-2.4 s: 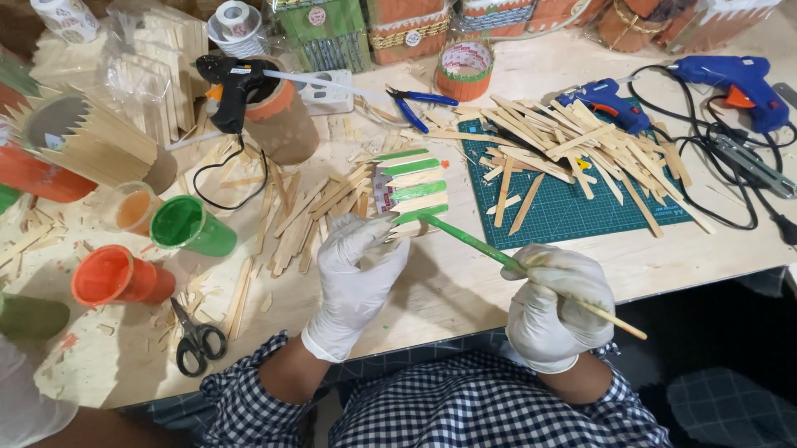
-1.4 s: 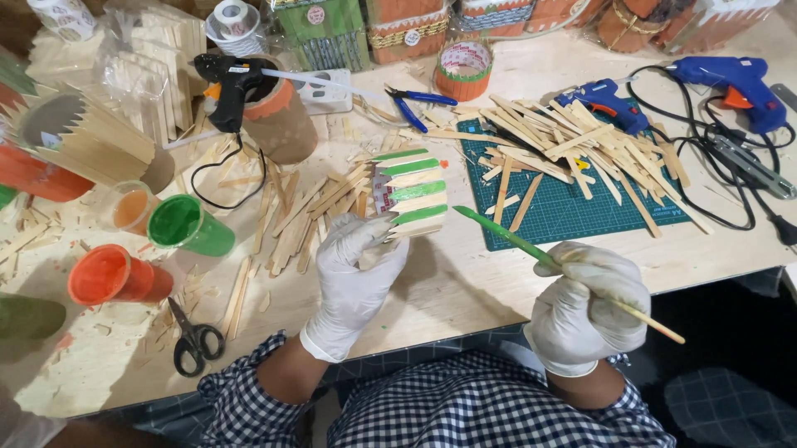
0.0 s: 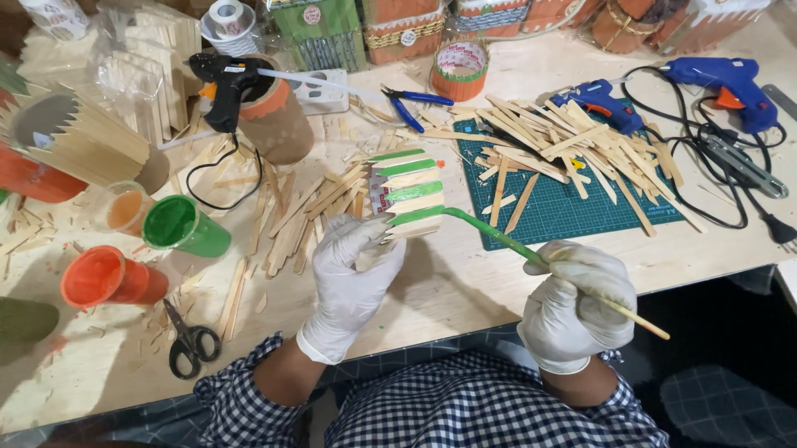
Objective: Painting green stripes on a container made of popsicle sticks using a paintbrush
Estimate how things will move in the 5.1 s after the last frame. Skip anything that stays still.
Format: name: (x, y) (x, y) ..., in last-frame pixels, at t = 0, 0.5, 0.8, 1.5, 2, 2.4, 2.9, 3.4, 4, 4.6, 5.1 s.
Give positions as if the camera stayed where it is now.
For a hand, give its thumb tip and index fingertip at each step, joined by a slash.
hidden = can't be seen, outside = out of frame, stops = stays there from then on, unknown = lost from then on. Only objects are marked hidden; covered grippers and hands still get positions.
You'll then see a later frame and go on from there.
green-stained paintbrush: (552, 269) (538, 275) (563, 275) (554, 277) (551, 269) (553, 264) (539, 277) (558, 277) (623, 251) (598, 205) (594, 235)
left hand: (406, 242)/(392, 225) (407, 243)/(391, 226) (408, 244)/(392, 225) (408, 243)/(392, 224) (406, 243)/(392, 224) (406, 241)/(392, 222) (408, 241)/(394, 223) (405, 239)/(391, 224) (394, 214)/(392, 185) (410, 249)/(390, 173) (404, 221)/(398, 178)
right hand: (564, 279)/(565, 276) (546, 286)/(545, 287) (577, 289)/(573, 283) (565, 280)/(564, 284) (561, 277)/(562, 277) (566, 273)/(568, 271) (549, 293)/(548, 289) (562, 271)/(572, 284) (640, 257)/(641, 245) (626, 229)/(638, 219) (608, 241)/(620, 233)

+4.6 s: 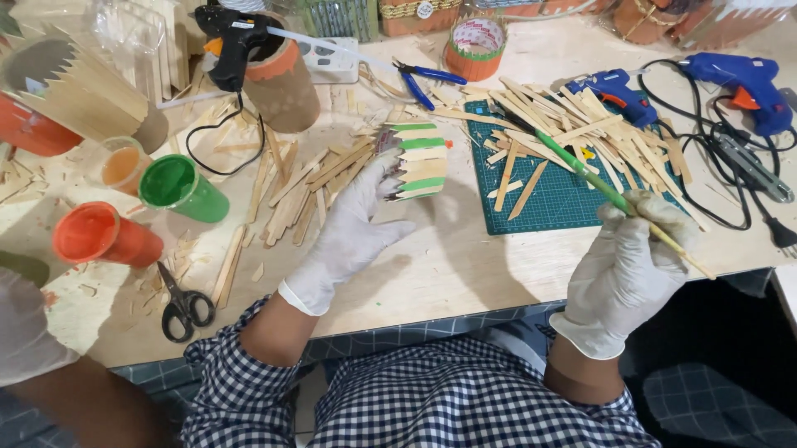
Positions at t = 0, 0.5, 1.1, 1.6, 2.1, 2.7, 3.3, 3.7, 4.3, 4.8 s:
green-striped popsicle stick container: (413, 161) (413, 160) (419, 155) (423, 161) (423, 164) (426, 168) stops
green-stained paintbrush: (610, 194) (604, 224) (545, 231) (530, 232) (537, 239) (531, 245) (547, 259) (529, 246) (529, 255) (538, 267)
left hand: (414, 228)/(400, 149) (411, 199)/(407, 154) (416, 211)/(407, 181) (416, 216)/(409, 185) (417, 215)/(409, 184) (419, 219)/(411, 189) stops
right hand: (638, 220)/(650, 210) (619, 230)/(631, 223) (564, 238)/(568, 235) (548, 238)/(550, 234) (551, 246)/(557, 242) (536, 251)/(542, 249) (548, 266)/(554, 263) (532, 254)/(535, 250) (528, 263)/(537, 261) (542, 281)/(550, 276)

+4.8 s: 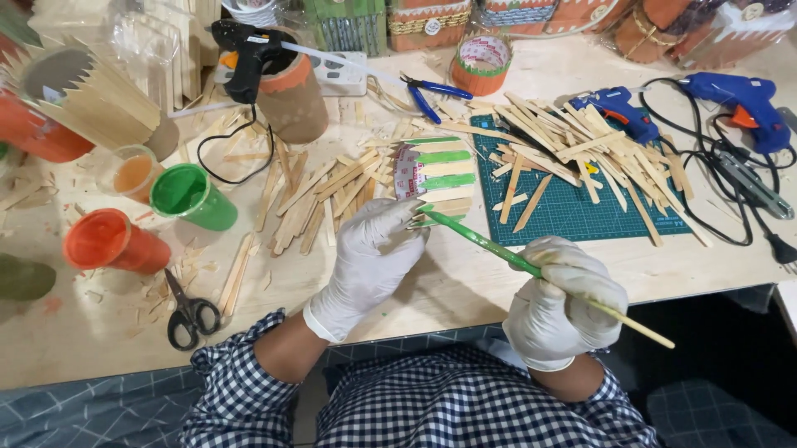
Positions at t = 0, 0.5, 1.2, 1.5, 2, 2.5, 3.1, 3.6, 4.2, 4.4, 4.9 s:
green-stained paintbrush: (545, 276) (547, 276) (547, 274) (541, 280) (553, 283) (562, 282) (547, 272) (549, 271) (547, 271) (568, 268) (564, 269)
right hand: (550, 290)/(557, 285) (546, 286)/(561, 287) (546, 286)/(558, 283) (544, 294)/(552, 291) (559, 301)/(568, 295) (571, 295)/(582, 293) (553, 282)/(558, 280) (549, 280)/(555, 277) (541, 278)/(550, 273) (566, 271)/(577, 269) (555, 276)/(562, 269)

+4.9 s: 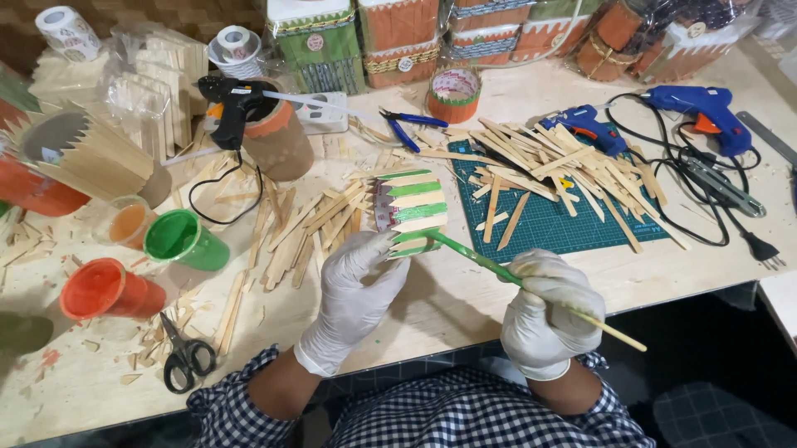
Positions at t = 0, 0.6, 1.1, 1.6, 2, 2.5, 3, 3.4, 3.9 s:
green-stained paintbrush: (534, 287) (547, 283) (513, 271) (519, 279) (515, 277) (513, 281) (517, 287) (519, 285) (509, 284)
right hand: (526, 296)/(533, 288) (548, 286)/(553, 285) (511, 263)/(511, 278) (517, 271)/(519, 290) (512, 267)/(511, 288) (505, 268)/(506, 291) (509, 270)/(510, 296) (514, 268)/(513, 293) (507, 282)/(505, 288)

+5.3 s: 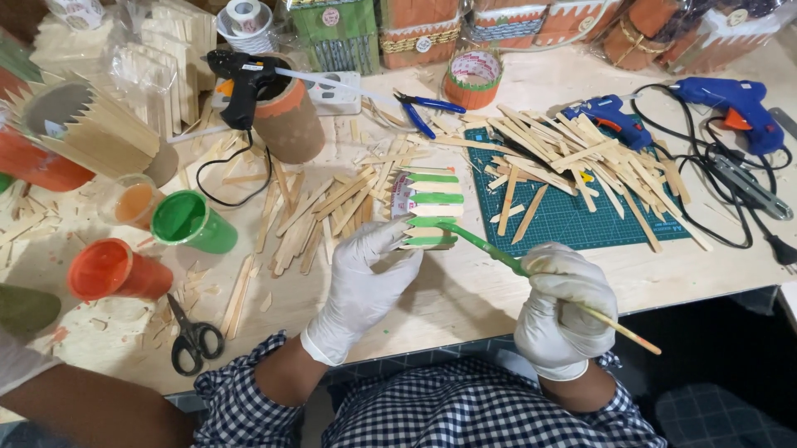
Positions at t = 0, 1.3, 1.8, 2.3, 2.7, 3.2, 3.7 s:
green-stained paintbrush: (547, 284) (562, 286) (579, 290) (587, 288) (573, 283) (576, 291) (589, 296)
right hand: (540, 262)/(536, 291) (565, 269)/(558, 296) (581, 295)/(581, 292) (589, 287)/(586, 290) (566, 280)/(569, 286) (574, 289)/(575, 296) (587, 296)/(589, 300)

